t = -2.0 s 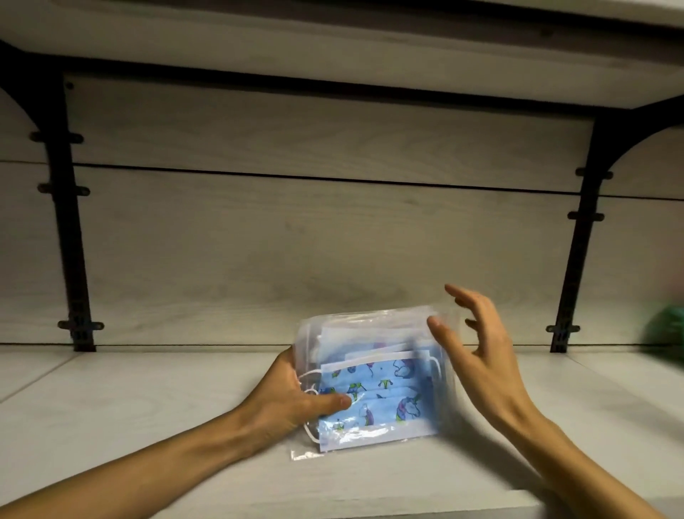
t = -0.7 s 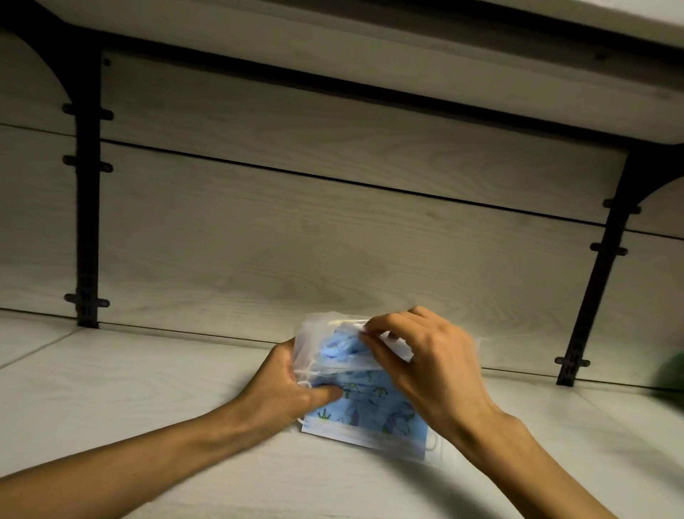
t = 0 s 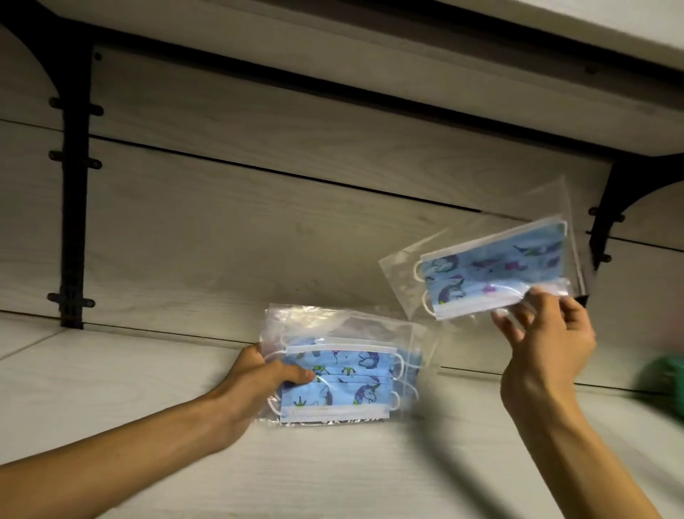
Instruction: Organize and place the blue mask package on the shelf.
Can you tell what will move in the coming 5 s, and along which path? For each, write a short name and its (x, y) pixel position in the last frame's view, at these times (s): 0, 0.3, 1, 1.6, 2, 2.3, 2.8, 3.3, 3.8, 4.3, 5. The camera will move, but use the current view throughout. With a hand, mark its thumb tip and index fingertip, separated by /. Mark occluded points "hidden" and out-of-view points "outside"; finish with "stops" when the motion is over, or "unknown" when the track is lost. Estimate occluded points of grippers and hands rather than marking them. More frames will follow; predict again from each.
stack of blue patterned mask packets: (342, 372) (329, 369) (334, 371) (346, 359) (362, 364) (382, 375) (509, 363) (577, 360) (526, 412) (556, 365) (547, 367)
left hand: (311, 381)/(304, 360) (303, 382)/(302, 364) (311, 385)/(310, 365) (314, 373)/(288, 331) (333, 386)/(308, 336) (347, 391)/(343, 351) (481, 352)/(479, 322) (541, 395)/(505, 364) (516, 418)/(512, 387) (528, 408)/(518, 392) (526, 413)/(521, 391)
right hand: (530, 292)/(540, 289) (503, 331)/(508, 329) (372, 379)/(387, 376) (404, 371)/(404, 357) (410, 381)/(409, 359) (431, 408)/(429, 380) (547, 392)/(527, 339) (589, 410)/(561, 387) (569, 421)/(566, 393) (575, 416)/(556, 399) (563, 429)/(546, 392)

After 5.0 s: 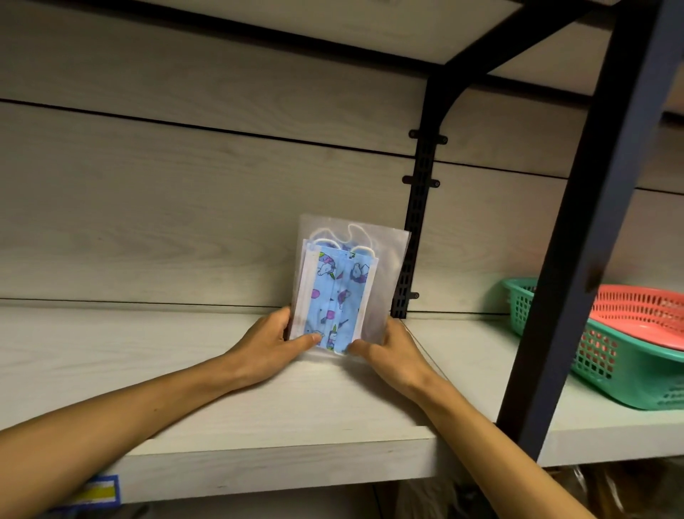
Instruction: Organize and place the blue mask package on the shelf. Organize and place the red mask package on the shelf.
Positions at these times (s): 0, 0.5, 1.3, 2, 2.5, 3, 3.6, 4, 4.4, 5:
stack of blue patterned mask packets: (344, 291) (321, 264) (323, 323) (327, 319) (326, 298) (349, 289) (359, 355) (355, 355) (359, 353) (389, 333)
left hand: (318, 337)/(319, 316) (317, 307)/(317, 289) (284, 299)/(277, 289) (283, 323)/(286, 285) (279, 281)/(287, 238) (314, 271)/(274, 236) (329, 363)/(322, 337) (337, 366)/(332, 351) (333, 350)/(324, 328) outside
right hand: (347, 347)/(348, 316) (328, 312)/(325, 308) (367, 324)/(365, 324) (371, 327)/(369, 311) (374, 294)/(396, 230) (379, 300)/(378, 305) (385, 352)/(409, 355) (372, 374)/(372, 360) (378, 359)/(382, 338) outside

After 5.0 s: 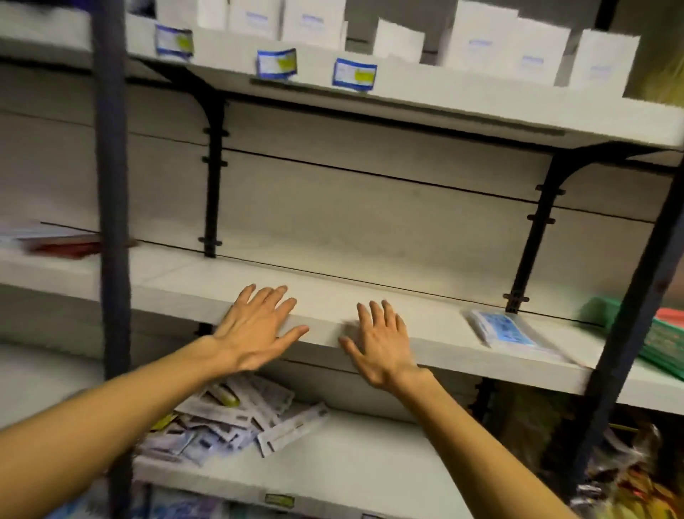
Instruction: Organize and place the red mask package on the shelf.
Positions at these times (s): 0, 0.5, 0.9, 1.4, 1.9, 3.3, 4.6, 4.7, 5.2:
stack of red mask packets: (69, 247) (69, 247) (69, 247) (62, 241) (69, 248) (121, 242) (93, 248) (94, 249) (99, 250)
left hand: (305, 325)/(296, 296) (64, 315)/(60, 293) outside (27, 230)/(30, 234) (51, 243)/(50, 244) (88, 227)/(102, 228) (72, 215)/(91, 226) (70, 214)/(90, 228) (64, 231)/(83, 235)
right hand: (341, 332)/(361, 301) (108, 349)/(123, 294) (16, 288)/(48, 248) (62, 236)/(69, 247) (39, 224)/(58, 243) (132, 225)/(125, 228) (81, 220)/(121, 208) (81, 225)/(125, 217) (92, 218)/(117, 236)

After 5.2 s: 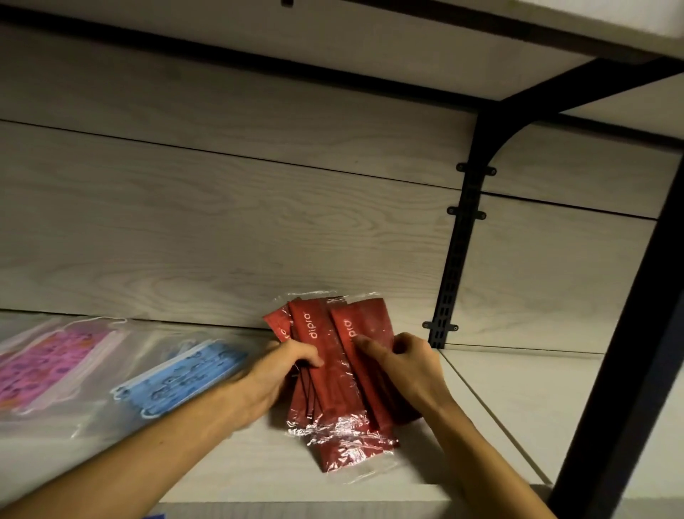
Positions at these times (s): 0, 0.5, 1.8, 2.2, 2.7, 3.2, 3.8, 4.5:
stack of red mask packets: (342, 377) (343, 375) (348, 372) (355, 375) (359, 379) (352, 357) (352, 356) (349, 336)
left hand: (323, 368)/(328, 361) (326, 342)/(327, 345) (340, 352)/(335, 348) (340, 354)/(333, 346) (332, 363)/(328, 355) (323, 348)/(320, 342) (314, 332)/(324, 339) (310, 323)/(301, 322)
right hand: (357, 334)/(377, 352) (365, 347)/(364, 354) (385, 325)/(385, 325) (387, 336)/(387, 342) (395, 348)/(404, 354) (412, 333)/(408, 334) (414, 337)/(410, 338) (428, 315)/(419, 315)

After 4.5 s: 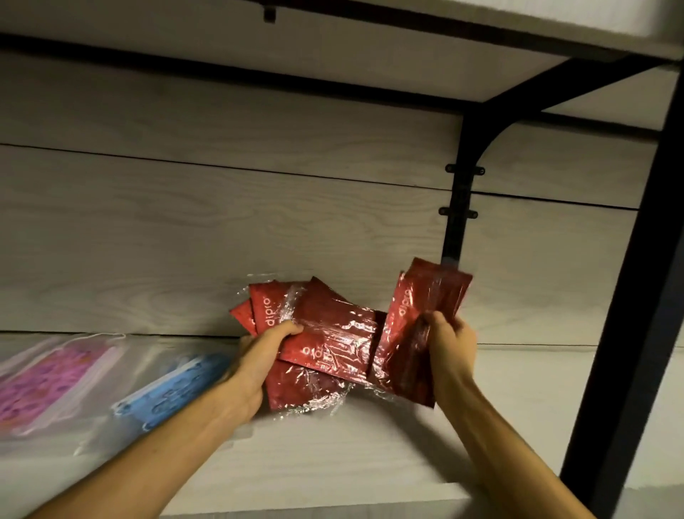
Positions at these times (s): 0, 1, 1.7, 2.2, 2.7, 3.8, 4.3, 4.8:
stack of red mask packets: (347, 340) (362, 336) (344, 334) (379, 356) (366, 393) (548, 439) outside outside
left hand: (308, 329)/(299, 329) (373, 347)/(367, 328) (337, 294)/(330, 298) (337, 383)/(337, 356) (333, 402)/(314, 355) (472, 448)/(442, 381) outside outside
right hand: (424, 316)/(416, 316) (379, 323)/(379, 305) (382, 366)/(388, 347) (430, 360)/(427, 353) (420, 397)/(410, 372) (657, 454)/(661, 410) outside outside

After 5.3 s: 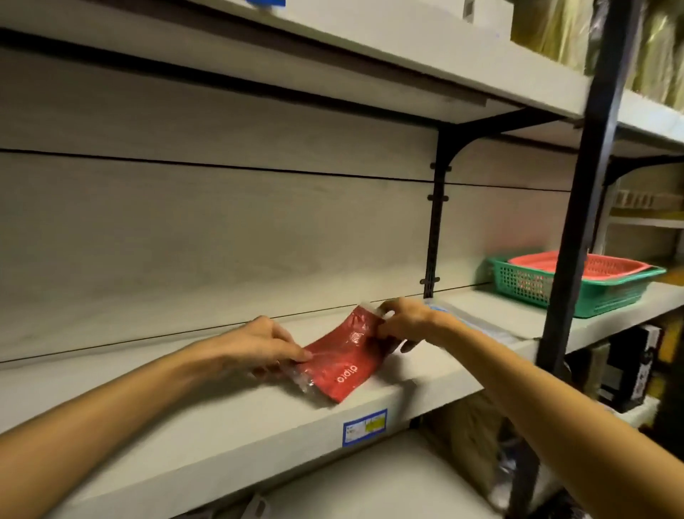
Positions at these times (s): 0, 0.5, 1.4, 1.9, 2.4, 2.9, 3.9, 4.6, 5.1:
stack of red mask packets: (343, 356) (367, 346) (382, 341) (381, 344) (369, 349) (384, 349) (387, 346) (379, 351) (376, 347)
left hand: (312, 354)/(300, 365) (363, 356)/(337, 368) (377, 334)/(338, 328) (371, 332)/(352, 333) (358, 332)/(355, 321) (365, 341)/(352, 339) (411, 381)/(366, 337) (373, 355)/(361, 332) (363, 329)/(337, 317)
right hand: (380, 333)/(374, 325) (371, 318)/(357, 311) (397, 335)/(398, 340) (396, 333)/(398, 334) (376, 335)/(357, 322) (396, 341)/(369, 336) (396, 335)/(388, 338) (390, 334)/(369, 330) (380, 321)/(370, 315)

